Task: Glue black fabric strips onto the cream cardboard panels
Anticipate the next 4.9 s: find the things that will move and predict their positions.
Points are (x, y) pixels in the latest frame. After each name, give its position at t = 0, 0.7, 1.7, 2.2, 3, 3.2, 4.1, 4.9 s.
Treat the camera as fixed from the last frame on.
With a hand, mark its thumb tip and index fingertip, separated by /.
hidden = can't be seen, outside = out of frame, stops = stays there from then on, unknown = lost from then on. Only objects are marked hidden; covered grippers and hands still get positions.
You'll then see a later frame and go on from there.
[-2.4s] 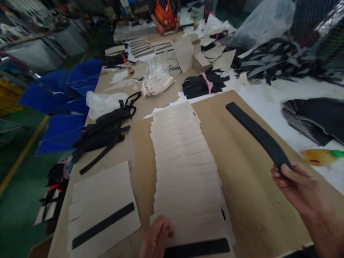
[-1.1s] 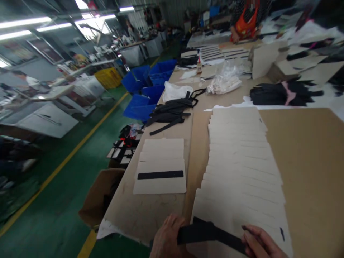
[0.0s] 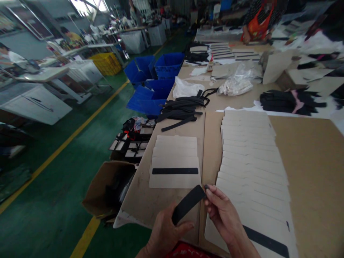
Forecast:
black fabric strip: hidden hidden hidden hidden (157, 162) (157, 161) (175, 164) (174, 161)
black fabric strip: (188, 203) (161, 185) (143, 176) (148, 181) (145, 172) (154, 173) stops
left hand: (191, 221)/(183, 213) (161, 201)/(167, 194) (150, 165)/(156, 175) (157, 170)/(164, 174) (141, 173)/(148, 174) (147, 176)/(155, 171) (147, 175)/(155, 166) (145, 175)/(156, 166)
right hand: (206, 190)/(205, 188) (165, 175)/(171, 171) (155, 162)/(159, 155) (154, 168)/(158, 172) (159, 161)/(160, 163) (157, 158)/(156, 160) (157, 159)/(156, 160) (193, 159)/(194, 160)

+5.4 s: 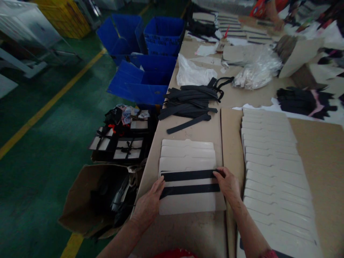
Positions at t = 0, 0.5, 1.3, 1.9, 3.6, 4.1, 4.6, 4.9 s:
black fabric strip: (189, 175) (189, 175) (189, 176) (190, 176) (190, 176) (191, 178) (187, 208) (215, 221)
black fabric strip: (164, 193) (161, 194) (135, 199) (135, 202) (138, 196) (125, 216) (148, 202) (165, 217)
cream cardboard panel: (191, 193) (191, 193) (191, 193) (191, 193) (191, 193) (190, 196) (184, 227) (188, 234)
left hand: (154, 198)/(165, 183) (156, 197)/(164, 182) (161, 194)/(171, 179) (160, 195)/(171, 179) (159, 193)/(172, 176) (160, 198)/(162, 184) (153, 210)/(154, 210) (183, 203)/(185, 215)
right hand: (215, 171)/(216, 170) (215, 171)/(216, 168) (211, 182)/(197, 171) (210, 183)/(197, 171) (218, 191)/(216, 178) (219, 185)/(220, 177) (215, 212)/(216, 201) (186, 194)/(180, 188)

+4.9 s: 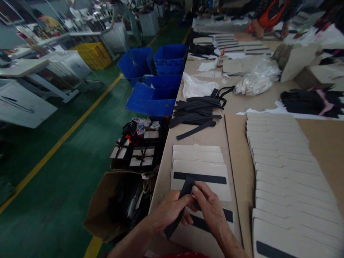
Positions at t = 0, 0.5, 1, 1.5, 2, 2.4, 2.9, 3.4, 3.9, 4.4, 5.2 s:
black fabric strip: hidden hidden hidden hidden hidden hidden hidden (196, 190) (212, 179) (228, 167) (183, 166)
black fabric strip: (180, 206) (186, 204) (188, 204) (189, 208) (193, 202) (194, 203) (194, 200) (190, 206) (191, 205) (192, 204) (152, 186)
left hand: (194, 193)/(197, 206) (195, 187)/(198, 190) (197, 185)/(199, 189) (198, 185)/(199, 186) (191, 183)/(199, 202) (194, 186)/(198, 203) (199, 191)/(200, 202) (193, 190)/(199, 202) unknown
right hand: (196, 187)/(191, 183) (195, 189)/(194, 179) (195, 185)/(194, 178) (195, 188)/(194, 180) (198, 183)/(197, 180) (197, 185)/(195, 180) (197, 188)/(194, 184) (202, 187)/(199, 187) (167, 164)/(165, 165) (232, 170)/(231, 177) (183, 163)/(183, 166)

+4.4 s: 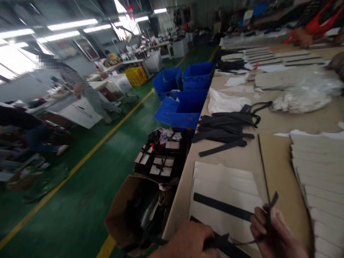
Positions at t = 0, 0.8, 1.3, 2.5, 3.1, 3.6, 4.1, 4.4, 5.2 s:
black fabric strip: (270, 208) (206, 189) (205, 187) (227, 195) (223, 189) (223, 189) (222, 189) (222, 188) (225, 190)
black fabric strip: (218, 244) (171, 203) (171, 202) (201, 198) (199, 198) (199, 198) (200, 195) (202, 194) (170, 209)
left hand: outside/(219, 252) (193, 205)/(200, 193) (194, 203)/(199, 187) (193, 201)/(198, 184) (195, 201)/(197, 183) (196, 201)/(198, 184) (194, 196)/(197, 183) (194, 199)/(201, 183) (195, 200)/(205, 186)
right hand: (277, 214)/(275, 223) (206, 184)/(206, 188) (207, 184)/(206, 185) (258, 205)/(255, 202) (254, 192)/(257, 191) (253, 192)/(256, 190) (249, 207)/(243, 192) (246, 204)/(235, 188) (249, 207)/(235, 191)

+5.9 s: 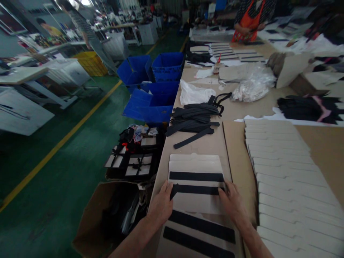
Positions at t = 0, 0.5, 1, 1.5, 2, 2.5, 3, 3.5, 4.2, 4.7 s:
black fabric strip: (196, 176) (195, 182) stops
black fabric strip: (174, 191) (168, 195) (193, 204) (196, 171) (180, 168) (181, 167) (181, 167) (199, 168) stops
cream cardboard panel: (196, 192) (196, 198) stops
left hand: (169, 198)/(172, 184) (170, 198)/(172, 191) (187, 179)/(196, 179) (172, 176)/(178, 172) (172, 177)/(174, 174) (172, 178)/(175, 167) stops
right hand: (221, 188)/(222, 180) (227, 201)/(226, 193) (191, 191)/(191, 194) (197, 168)/(196, 172) (183, 165)/(182, 168) (183, 165)/(183, 168) (183, 165)/(183, 166) (221, 172)/(221, 171) (219, 168)/(221, 167) (220, 168)/(219, 166)

